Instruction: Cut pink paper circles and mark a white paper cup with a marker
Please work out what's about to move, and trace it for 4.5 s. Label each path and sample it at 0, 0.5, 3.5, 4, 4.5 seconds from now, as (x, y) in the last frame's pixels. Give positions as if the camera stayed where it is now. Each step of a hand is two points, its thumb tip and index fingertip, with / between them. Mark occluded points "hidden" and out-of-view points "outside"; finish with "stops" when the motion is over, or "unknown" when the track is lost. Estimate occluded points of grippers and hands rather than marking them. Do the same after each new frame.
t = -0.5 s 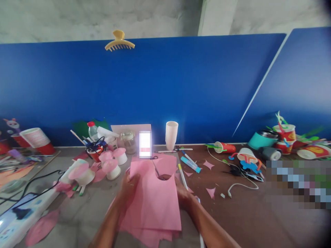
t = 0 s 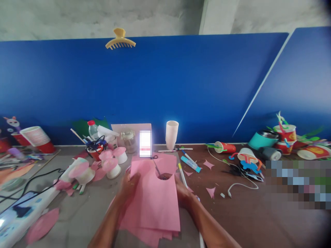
black-handled scissors: (159, 173) (159, 174) (158, 176) (159, 179) (162, 181)
pink paper sheet with round cutout: (155, 194) (154, 195) (147, 199) (143, 202) (142, 204)
left hand: (141, 171)/(139, 172) (139, 173)/(140, 173) (138, 173)/(133, 175) (137, 175)/(131, 178) (137, 178)/(132, 180)
right hand: (160, 181)/(158, 185) (158, 183)/(156, 187) (157, 187)/(156, 187) (159, 190)/(158, 188) (158, 189)/(160, 187)

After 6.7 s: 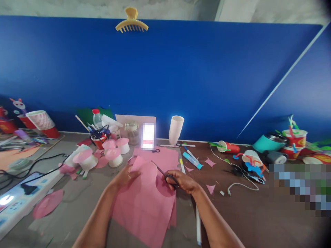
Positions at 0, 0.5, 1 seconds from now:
black-handled scissors: (164, 174) (170, 165) (170, 166)
right hand: (163, 178)/(163, 182) (169, 168)/(165, 169) (160, 173)/(164, 164)

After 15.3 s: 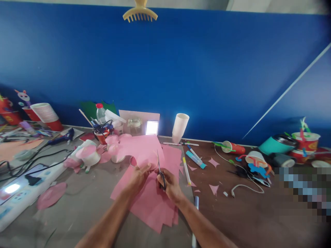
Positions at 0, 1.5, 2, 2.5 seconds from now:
right hand: (156, 172)/(154, 176) (151, 177)/(152, 177) (149, 178)/(151, 177) (150, 180)/(151, 179)

